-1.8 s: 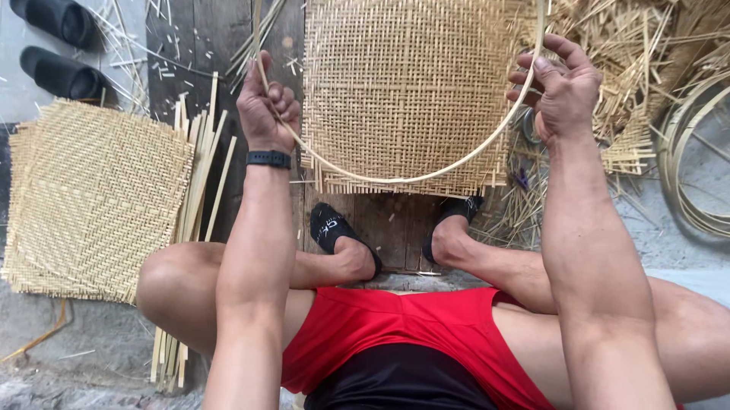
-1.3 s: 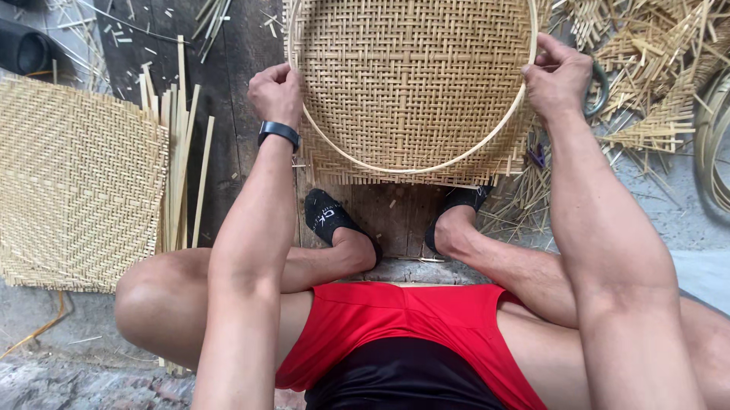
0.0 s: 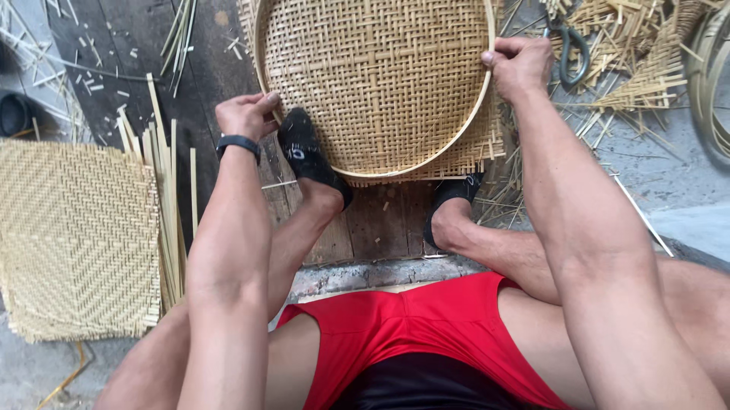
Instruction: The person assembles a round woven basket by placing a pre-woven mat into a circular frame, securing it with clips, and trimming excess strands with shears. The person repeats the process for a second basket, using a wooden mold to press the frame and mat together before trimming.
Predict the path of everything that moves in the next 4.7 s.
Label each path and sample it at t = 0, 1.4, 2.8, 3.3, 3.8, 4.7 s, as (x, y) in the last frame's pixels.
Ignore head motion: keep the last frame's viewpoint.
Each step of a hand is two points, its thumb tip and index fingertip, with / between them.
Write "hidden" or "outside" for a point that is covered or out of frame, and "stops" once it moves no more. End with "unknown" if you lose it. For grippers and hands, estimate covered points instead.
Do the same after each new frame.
bamboo hoop: (374, 55) (378, 52) (374, 54) (377, 57) (380, 61) (383, 72)
open-weave bamboo mat: (374, 63) (373, 61) (376, 48) stops
left hand: (276, 93)/(272, 94) (366, 150)/(368, 101) (264, 66)/(263, 77) (265, 72)/(266, 80) outside outside
right hand: (482, 52)/(489, 36) (393, 155)/(369, 109) (490, 14)/(495, 4) (490, 20)/(497, 8) outside outside

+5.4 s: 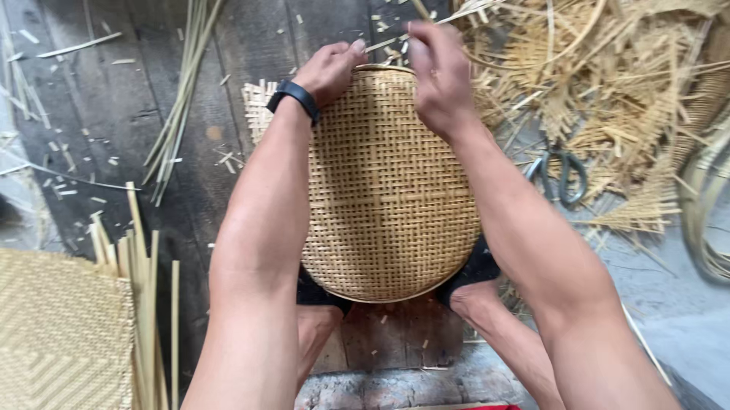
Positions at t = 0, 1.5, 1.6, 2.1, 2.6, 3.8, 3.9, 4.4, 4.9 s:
bamboo hoop: (372, 184) (382, 180) (381, 175) (374, 177) (375, 179) (382, 203) (381, 202) (381, 200) (379, 212)
open-weave bamboo mat: (376, 187) (376, 187) (376, 187) (376, 187) (375, 179) (382, 204) (381, 202) (381, 200) (379, 212)
left hand: (366, 30)/(364, 44) (250, 129)/(265, 151) (269, 141)/(249, 142) (354, 264)/(316, 245) (243, 163)/(250, 167) (300, 200)/(281, 181) (304, 199)/(280, 186) (298, 186)/(239, 160) (391, 146)/(378, 111)
right hand: (413, 39)/(408, 25) (336, 55)/(351, 21) (440, 101)/(448, 74) (663, 315)/(661, 289) (491, 163)/(486, 172) (457, 173)/(467, 149) (448, 173)/(472, 155) (483, 163)/(495, 162) (516, 181)/(563, 171)

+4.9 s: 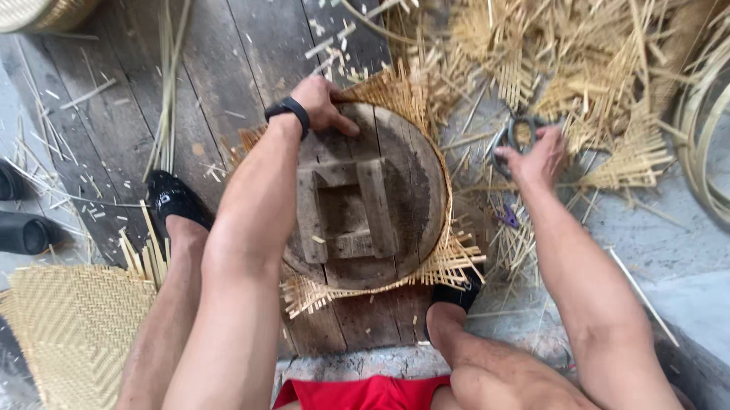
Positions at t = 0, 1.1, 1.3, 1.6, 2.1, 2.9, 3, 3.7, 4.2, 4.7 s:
bamboo hoop: (358, 197) (353, 185) (354, 184) (360, 184) (363, 185) stops
open-weave bamboo mat: (358, 197) (353, 185) (354, 184) (360, 184) (363, 185) stops
round wooden mold: (354, 200) (354, 189) (355, 186) (361, 186) (363, 187) (364, 188) (365, 186) (361, 187) stops
large metal shears: (521, 131) (482, 169) (491, 190) (482, 194) (486, 166) (478, 171) (476, 170) (492, 159) (470, 143) (470, 149)
left hand: (356, 132)/(343, 101) (334, 195)/(299, 165) (336, 188)/(310, 150) (344, 180)/(316, 142) (342, 181)/(315, 144) (349, 202)/(283, 204) (352, 211)/(290, 213) (342, 213)/(286, 197) (333, 210)/(282, 181) (334, 210)/(288, 174)
right hand: (495, 148)/(542, 129) (488, 183)/(509, 182) (499, 210)/(514, 208) (485, 200)/(511, 197) (482, 165)/(511, 164) (499, 187)/(509, 184) (502, 190)/(508, 190) (496, 167)/(515, 162) (478, 152)/(504, 149) (480, 151)/(502, 153)

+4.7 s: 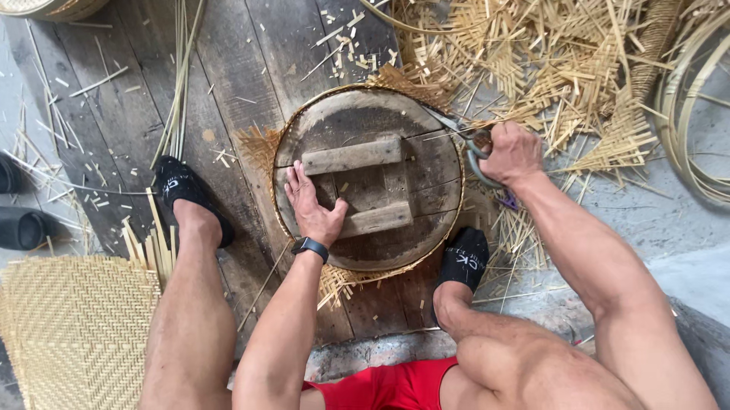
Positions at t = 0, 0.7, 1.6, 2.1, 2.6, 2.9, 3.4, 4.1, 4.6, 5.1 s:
large metal shears: (469, 138) (465, 138) (439, 113) (563, 79) (522, 160) (519, 153) (473, 155) (453, 130) (435, 105) (454, 131)
woven bamboo offcut: hidden hidden hidden (539, 42) (568, 146) (569, 47) hidden hidden hidden hidden
left hand: (339, 199)/(297, 163) (338, 199)/(309, 151) (337, 201)/(309, 152) (337, 201)/(308, 153) (361, 210)/(295, 226) (342, 208)/(280, 191) (339, 208)/(280, 189) (340, 201)/(287, 170) (343, 204)/(286, 169) (339, 192)/(309, 141)
right hand: (478, 140)/(499, 142) (468, 147)/(495, 132) (457, 118)/(470, 100) (527, 77)/(525, 93) (516, 183)/(521, 179) (505, 170)/(513, 176) (474, 174)/(504, 157) (461, 146)/(484, 129) (458, 107)/(462, 102) (465, 144)/(485, 132)

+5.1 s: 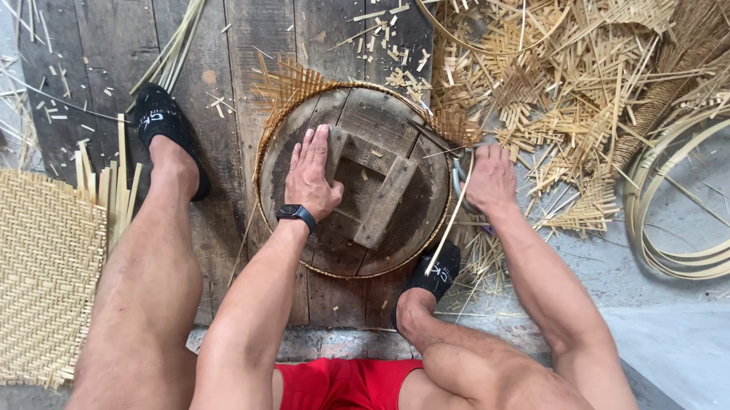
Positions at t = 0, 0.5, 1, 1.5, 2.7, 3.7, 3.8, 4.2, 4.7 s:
large metal shears: (455, 154) (452, 133) (460, 166) (458, 138) (451, 123) (450, 122) (456, 129) (465, 149) (465, 158)
left hand: (335, 182)/(321, 124) (332, 183)/(321, 124) (343, 185)/(284, 164) (337, 204)/(281, 185) (330, 189)/(291, 140) (332, 185)/(316, 124) (329, 183)/(320, 121) (333, 189)/(267, 176) (325, 200)/(274, 165)
right hand: (462, 168)/(483, 162) (456, 139)/(479, 133) (462, 184)/(484, 178) (461, 156)/(485, 144) (469, 135)/(480, 133) (455, 133)/(478, 130) (464, 135)/(477, 140) (471, 161)/(488, 152) (470, 165)/(483, 163)

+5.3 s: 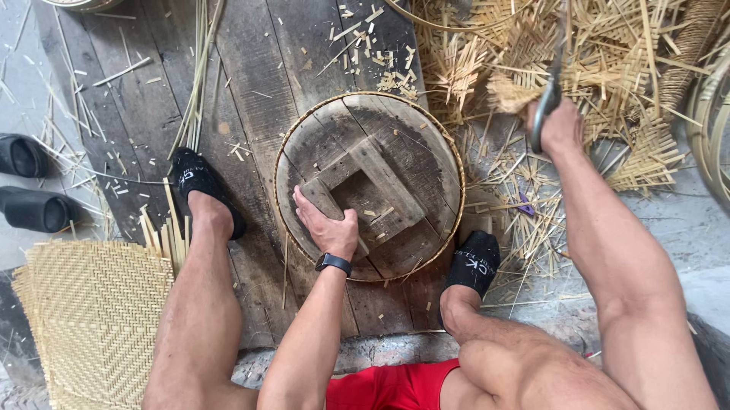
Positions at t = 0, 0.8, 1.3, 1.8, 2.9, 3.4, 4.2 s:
bamboo hoop: (370, 187) (364, 198) (365, 197) (368, 193) (376, 157) (378, 161) (370, 167)
open-weave bamboo mat: (370, 187) (364, 198) (365, 197) (368, 193) (376, 157) (378, 161) (370, 167)
round wooden mold: (367, 189) (364, 200) (364, 199) (364, 196) (373, 162) (375, 166) (368, 170)
large metal shears: (552, 85) (510, 143) stops
left hand: (348, 209)/(292, 187) (421, 120)/(412, 115) (420, 124)/(413, 114) (321, 112)/(314, 113) (309, 220)/(300, 218) (336, 251)/(341, 252) (334, 254)/(339, 255)
right hand: (526, 109)/(534, 122) (451, 198)/(455, 194) (451, 197)/(459, 197) (448, 213)/(459, 217) (458, 203)/(460, 198) (454, 212)/(458, 211) (448, 219)/(456, 214)

